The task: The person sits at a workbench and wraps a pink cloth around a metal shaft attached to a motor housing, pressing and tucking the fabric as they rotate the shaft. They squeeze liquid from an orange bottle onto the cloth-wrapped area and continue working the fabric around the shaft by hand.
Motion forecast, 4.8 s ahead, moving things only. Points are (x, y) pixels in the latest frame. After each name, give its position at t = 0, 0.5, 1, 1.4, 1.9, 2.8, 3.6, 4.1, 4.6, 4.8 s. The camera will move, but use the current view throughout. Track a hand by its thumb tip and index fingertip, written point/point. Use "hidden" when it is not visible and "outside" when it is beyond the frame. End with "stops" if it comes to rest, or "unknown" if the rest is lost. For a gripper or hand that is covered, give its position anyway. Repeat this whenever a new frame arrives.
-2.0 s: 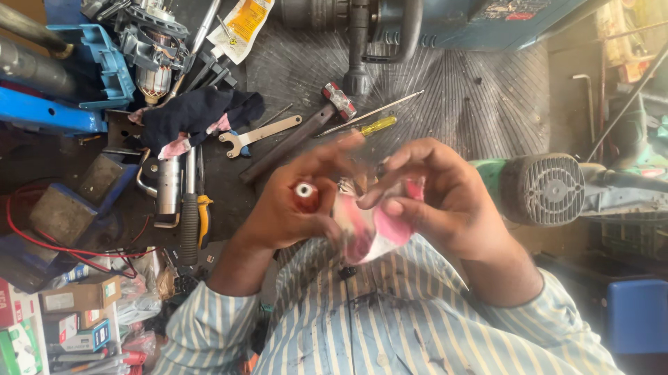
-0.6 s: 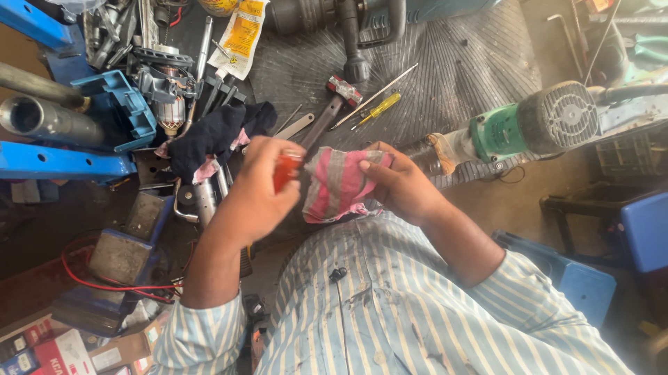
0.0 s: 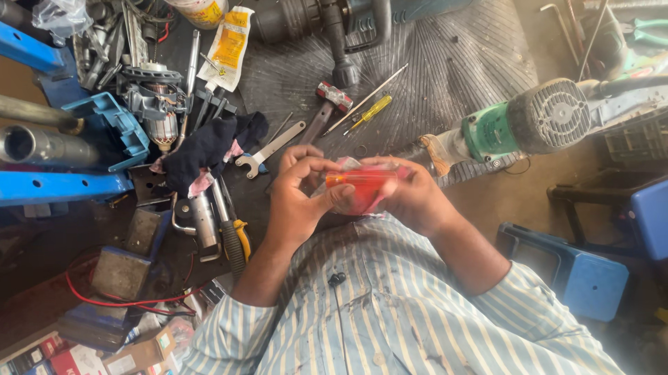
pink and grey striped cloth: (363, 194) (388, 170) (436, 147) (445, 133) (421, 142) (419, 147) (402, 140) (415, 139) (416, 154) (414, 154)
translucent orange-handled tool: (357, 180) (393, 181) (428, 163) (438, 144) (405, 132) (402, 134) (364, 126) (375, 128) (387, 139) (386, 135)
left hand: (347, 192)/(334, 172) (375, 196)/(352, 147) (422, 173)/(407, 138) (431, 153)/(419, 128) (416, 142)/(408, 137) (424, 143)/(412, 125) (380, 130)/(370, 121) (390, 136)/(380, 122) (408, 148)/(398, 130) (410, 141)/(399, 124)
right hand: (391, 181)/(365, 167) (405, 196)/(408, 168) (449, 175)/(419, 129) (444, 167)/(434, 118) (424, 145)/(425, 129) (428, 143)/(431, 133) (442, 135)/(440, 122) (457, 128)/(456, 121) (439, 159)/(428, 128) (431, 155)/(418, 123)

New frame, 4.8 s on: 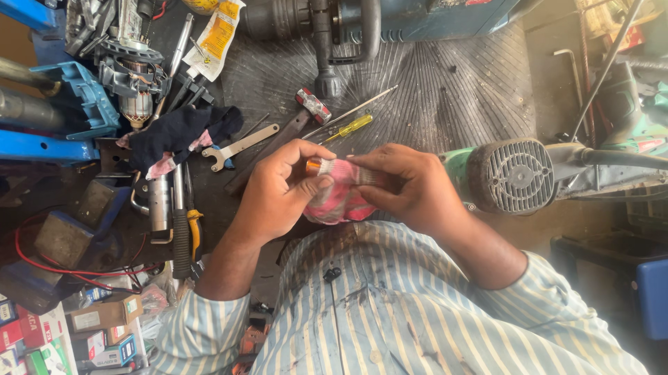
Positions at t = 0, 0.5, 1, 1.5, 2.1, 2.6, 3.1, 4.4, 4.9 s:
pink and grey striped cloth: (340, 192) (351, 193) (348, 186) (348, 178) (348, 196) (352, 184) (345, 173) (304, 193) (291, 170)
translucent orange-handled tool: (314, 167) hidden hidden hidden hidden (307, 180) (287, 171) hidden hidden
left hand: (333, 178)/(331, 158) (350, 201)/(357, 155) (325, 186)/(324, 155) (351, 174)/(337, 142) (336, 196)/(346, 169) (347, 200)/(346, 147) (326, 180)/(320, 141) (273, 194)/(277, 179) (272, 188)/(277, 171)
right hand: (361, 196)/(352, 161) (364, 193)/(372, 157) (391, 165)/(393, 163) (361, 178)/(366, 167) (360, 198)/(358, 147) (370, 191)/(365, 160) (349, 190)/(377, 129) (343, 185)/(340, 163) (308, 178)/(317, 154)

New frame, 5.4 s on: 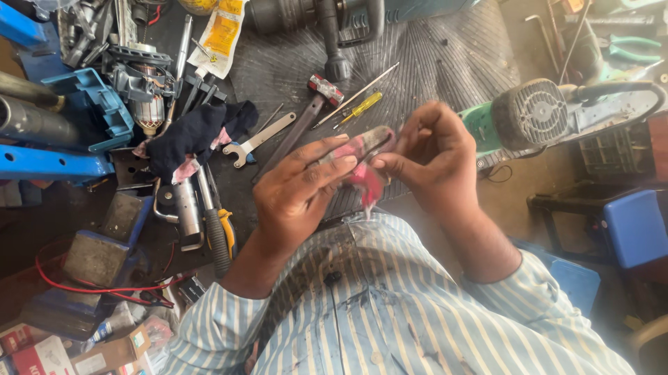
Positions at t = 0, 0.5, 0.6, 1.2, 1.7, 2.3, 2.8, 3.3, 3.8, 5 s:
pink and grey striped cloth: (362, 164) (362, 173) (364, 160) (378, 104) (403, 108) (402, 124) (391, 115) (398, 153) (395, 159) (397, 133)
translucent orange-handled tool: hidden (324, 162) (330, 143) (361, 85) (380, 89) (378, 99) (386, 80) (420, 138) hidden hidden
left hand: (350, 169)/(351, 156) (341, 195)/(322, 118) (340, 196)/(324, 98) (394, 126)/(390, 124) (415, 122)/(403, 103) (396, 119)/(399, 106) (408, 100)/(391, 92) (402, 168)/(401, 138) (413, 184)/(400, 142) (418, 189)/(408, 173)
right hand: (375, 158)/(400, 124) (383, 174)/(376, 144) (386, 163)/(383, 134) (396, 119)/(409, 100) (420, 115)/(420, 98) (414, 123)/(432, 114) (413, 141)/(411, 124) (415, 175)/(403, 122) (421, 166)/(410, 159) (416, 137)/(416, 106)

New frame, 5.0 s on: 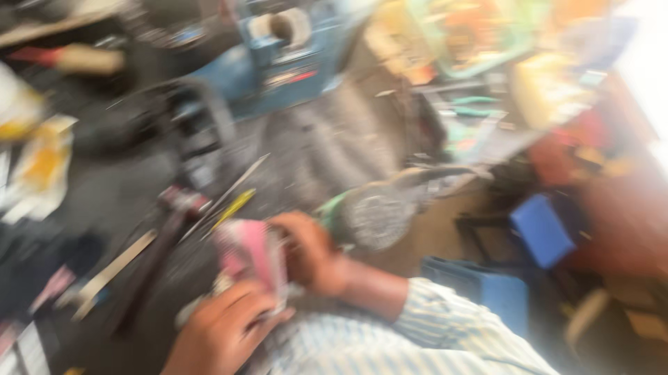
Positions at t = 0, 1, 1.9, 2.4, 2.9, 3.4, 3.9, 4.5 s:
pink and grey striped cloth: (252, 258) (244, 255) (235, 260) (241, 269) (252, 336) (262, 324) (247, 288) (246, 292)
left hand: (282, 318)/(268, 304) (247, 257)/(233, 249) (232, 309)/(150, 282) (219, 289)/(198, 290) (253, 324)/(259, 311) (270, 288)/(268, 285) (222, 278)/(194, 282) (257, 289)/(257, 281)
right hand: (277, 253)/(270, 222) (265, 250)/(262, 232) (257, 265)/(265, 249) (265, 271)/(268, 252) (290, 331)/(288, 307) (303, 334)/(305, 305) (288, 337)/(299, 302) (280, 337)/(292, 300)

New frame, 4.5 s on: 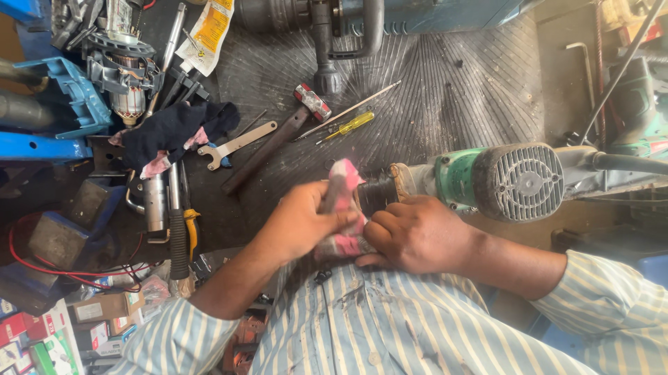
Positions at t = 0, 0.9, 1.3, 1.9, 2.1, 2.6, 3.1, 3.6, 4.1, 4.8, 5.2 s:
pink and grey striped cloth: (343, 210) (335, 202) (340, 271) (328, 230) (308, 243) (283, 240) (285, 262) (308, 237) (364, 204) (360, 206) (360, 187)
left hand: (353, 212)/(353, 205) (293, 203)/(314, 184) (292, 259)/(328, 258) (282, 257)/(303, 247) (225, 284)/(287, 255) (253, 216)/(262, 201) (273, 297)/(283, 248) (310, 249)/(320, 227) (378, 226)/(364, 206) (344, 206)/(341, 197) (354, 165)/(353, 165)
right hand: (362, 266)/(385, 238) (362, 256)/(382, 230) (366, 269)/(365, 249) (359, 195)/(380, 192) (347, 203)/(363, 195) (308, 225)/(318, 220) (301, 274)/(321, 250) (331, 260)/(340, 232) (395, 228)/(395, 181) (391, 198)/(377, 178) (393, 173)/(379, 155)

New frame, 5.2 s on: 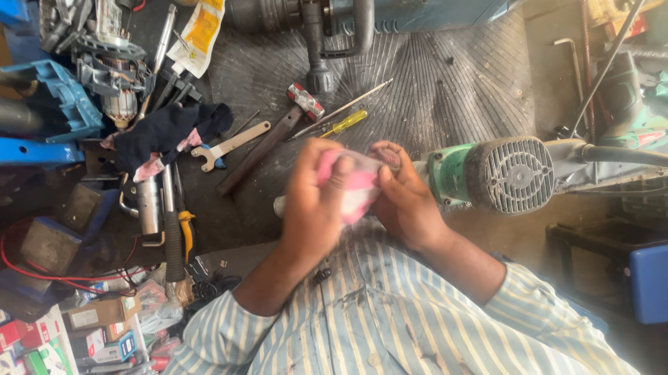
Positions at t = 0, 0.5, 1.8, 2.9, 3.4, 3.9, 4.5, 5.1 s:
pink and grey striped cloth: (355, 183) (367, 167) (363, 177) (366, 181) (362, 179) (366, 188) (368, 190) (380, 186)
left hand: (348, 161)/(347, 161) (341, 120)/(332, 114) (339, 140)/(330, 137) (351, 148)/(344, 144) (349, 153)/(338, 151) (349, 159)/(347, 154) (361, 166)/(355, 161) (376, 185)/(363, 167)
right hand: (387, 169)/(373, 151) (417, 151)/(390, 145) (402, 155)/(375, 150) (383, 167)/(378, 159) (392, 171)/(373, 150) (386, 176)/(381, 159) (398, 175)/(373, 153) (387, 177)/(381, 161)

